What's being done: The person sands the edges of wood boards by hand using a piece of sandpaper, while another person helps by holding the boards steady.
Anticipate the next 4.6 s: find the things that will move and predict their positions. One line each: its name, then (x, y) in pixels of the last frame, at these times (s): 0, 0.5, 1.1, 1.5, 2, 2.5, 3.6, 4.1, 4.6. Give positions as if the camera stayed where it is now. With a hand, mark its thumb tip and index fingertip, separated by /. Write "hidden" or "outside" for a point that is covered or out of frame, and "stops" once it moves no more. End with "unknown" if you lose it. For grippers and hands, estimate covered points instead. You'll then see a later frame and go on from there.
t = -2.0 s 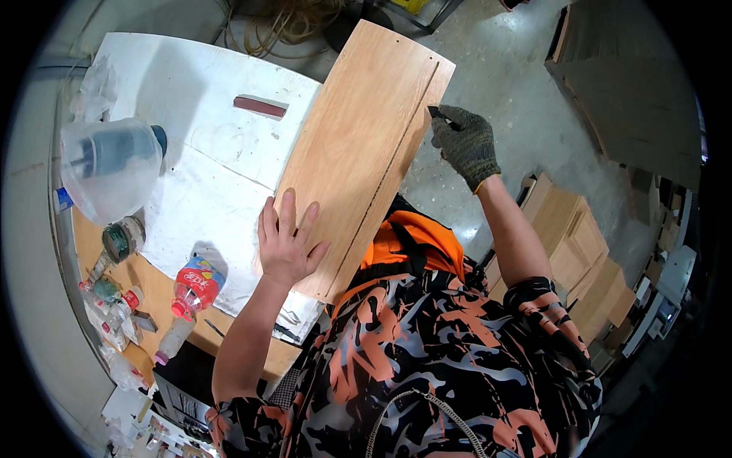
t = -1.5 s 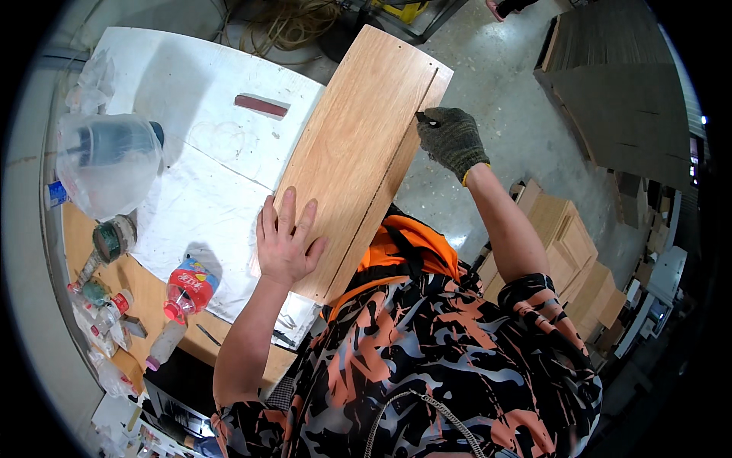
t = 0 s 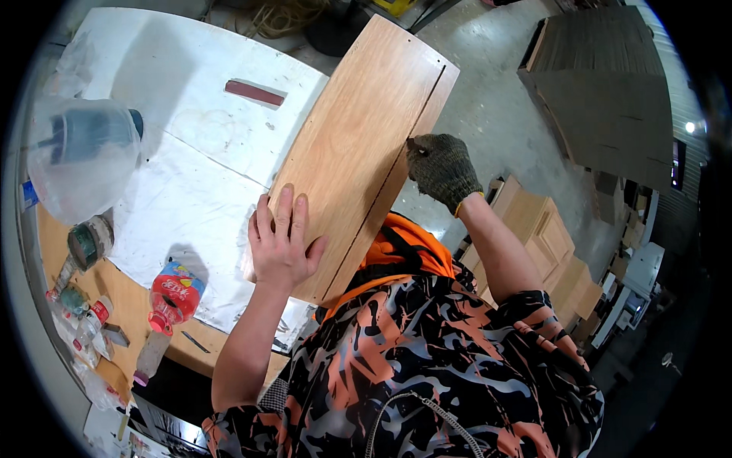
small dark utility knife: (415, 147) (403, 173) (414, 150) (412, 156) (411, 162) (391, 196) (365, 239) (377, 233) (406, 171)
right hand: (414, 152)/(414, 159) (398, 181)/(397, 177) (412, 155)/(410, 161) (408, 159)/(412, 167) (406, 169)/(406, 169) (387, 199)/(391, 200) (361, 249)/(363, 237) (374, 239)/(371, 226) (407, 178)/(402, 169)

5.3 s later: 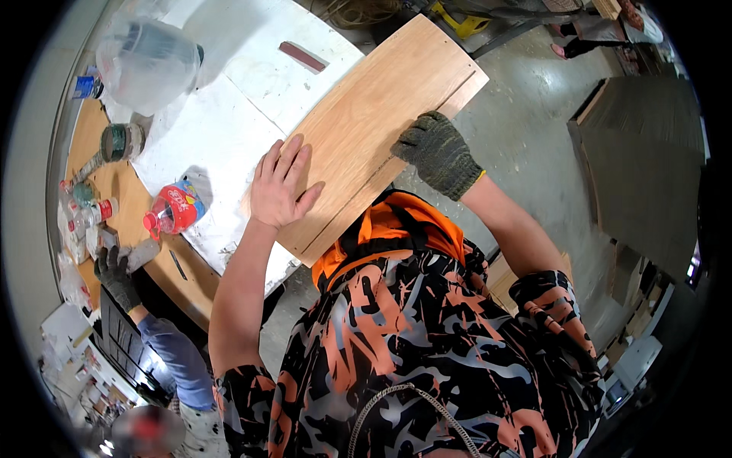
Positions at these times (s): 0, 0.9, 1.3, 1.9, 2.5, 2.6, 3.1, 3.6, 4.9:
small dark utility knife: hidden (386, 158) (378, 176) (434, 142) (483, 114) (483, 113) (476, 103) (464, 104) (472, 103)
left hand: (317, 184)/(307, 146) (315, 183)/(308, 147) (318, 182)/(309, 147) (316, 181)/(308, 146) (315, 181)/(308, 147) (314, 181)/(307, 146) (311, 184)/(305, 151) (311, 182)/(306, 150) (412, 104)/(403, 75)
right hand: (413, 157)/(400, 152) (393, 163)/(387, 145) (387, 179)/(382, 163) (517, 129)/(530, 123) (482, 118)/(479, 114) (480, 114)/(477, 112) (476, 105)/(472, 106) (466, 112)/(464, 102) (468, 95)/(470, 108)

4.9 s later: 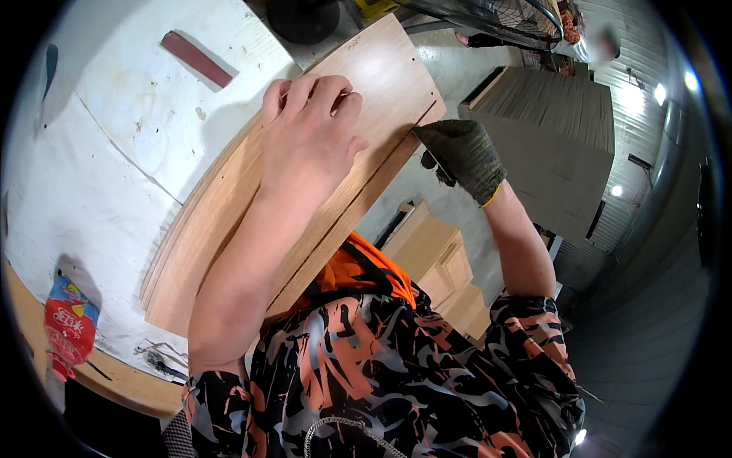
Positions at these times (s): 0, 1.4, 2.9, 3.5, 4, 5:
small dark utility knife: (426, 140) (421, 155) (419, 155) (415, 161) (405, 170) (351, 251)
left hand: (356, 142)/(353, 102) (363, 128)/(360, 92) (359, 112)/(362, 98) (365, 124)/(360, 92) (365, 126)/(360, 92) (358, 121)/(357, 93)
right hand: (424, 132)/(418, 143) (413, 146)/(415, 156) (414, 144)/(414, 152) (411, 146)/(412, 158) (401, 158)/(401, 170) (360, 258)/(350, 245)

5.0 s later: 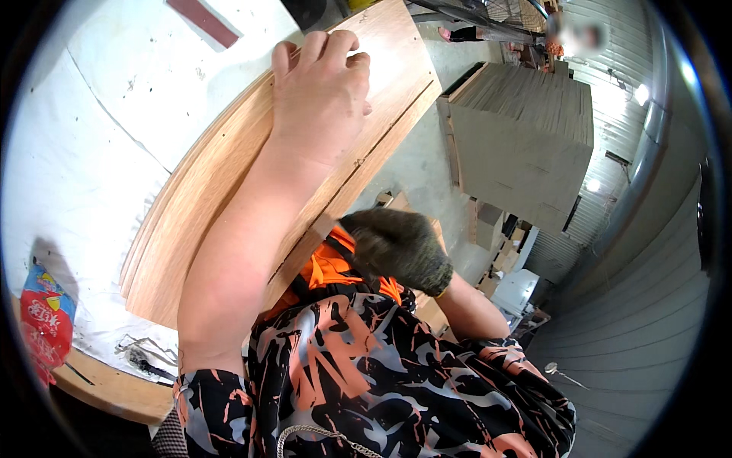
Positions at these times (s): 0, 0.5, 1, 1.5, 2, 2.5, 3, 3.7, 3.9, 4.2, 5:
small dark utility knife: (350, 227) (389, 182) (394, 159) (383, 140) (400, 116) (383, 153) (411, 122) (407, 125) (407, 127) (403, 125) (396, 134)
grooved light wood board: (297, 172) (297, 172) (297, 172) (293, 137) (284, 138) (292, 141) (288, 144) (287, 154) stops
left hand: (361, 93)/(362, 65) (334, 179)/(352, 146) (187, 14)/(172, 6) (299, 144)/(304, 108) (169, 213)/(147, 191) (165, 215)/(148, 190) (171, 204)/(152, 180) (235, 302)/(224, 247) (232, 303)/(217, 249) (233, 301)/(220, 249) (237, 306)/(218, 252)
right hand: (360, 233)/(348, 221) (395, 190)/(382, 187) (398, 167)/(386, 163) (391, 152)/(382, 140) (404, 124)/(399, 111) (388, 166)/(388, 141) (414, 135)/(416, 119) (415, 132)/(407, 123) (422, 133)/(410, 126) (417, 127)/(406, 128) (401, 140)/(389, 148)

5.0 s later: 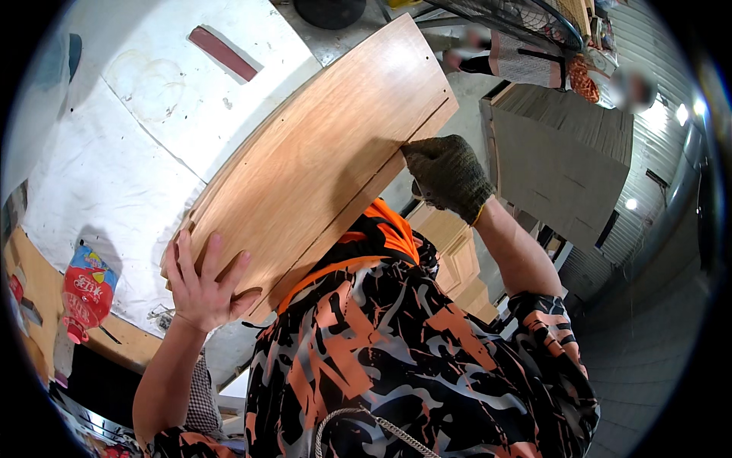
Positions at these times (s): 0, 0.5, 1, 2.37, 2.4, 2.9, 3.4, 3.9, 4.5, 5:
small dark utility knife: (408, 153) (410, 158) (390, 169) (372, 186) (373, 185) (368, 190) (367, 188) (361, 183) (345, 213) (314, 248)
left hand: (257, 291)/(244, 248) (257, 292)/(242, 248) (256, 291)/(243, 247) (257, 285)/(243, 242) (257, 285)/(244, 241) (251, 281)/(246, 242) stops
right hand: (411, 160)/(402, 165) (415, 157)/(406, 158) (397, 174)/(389, 171) (374, 188)/(369, 189) (375, 187)/(370, 188) (364, 194)/(371, 205) (360, 210)/(369, 213) (354, 203)/(360, 205) (335, 221)/(337, 233) (312, 257)/(318, 255)

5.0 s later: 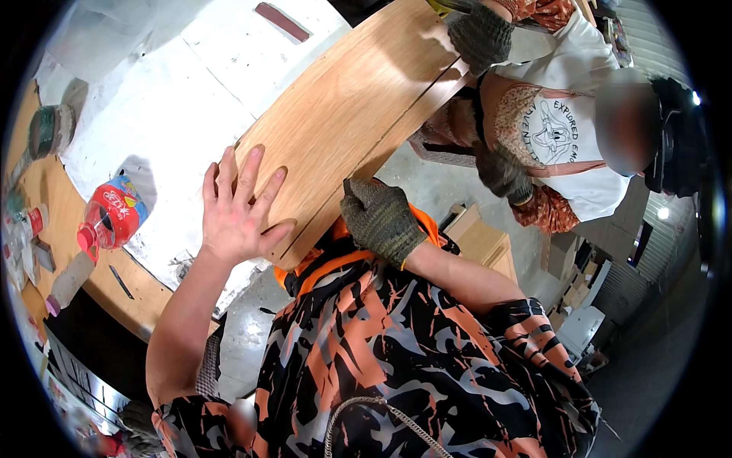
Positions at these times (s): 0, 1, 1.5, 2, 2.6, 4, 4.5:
small dark utility knife: (350, 190) (364, 183) (359, 189) (359, 185) (363, 189) (306, 232) (294, 228)
grooved light wood board: (342, 124) (342, 124) (342, 124) (342, 124) (342, 124) (314, 141) (304, 138)
left hand: (288, 223)/(282, 168) (283, 222)/(282, 170) (277, 215)/(278, 170) (274, 205)/(277, 171) (271, 208)/(273, 167) (306, 254)/(268, 262) (295, 234)/(269, 237)
right hand: (347, 197)/(354, 199) (360, 193)/(362, 193) (359, 200)/(357, 192) (362, 198)/(362, 199) (358, 194)/(356, 189) (327, 230)/(307, 224) (317, 225)/(295, 221)

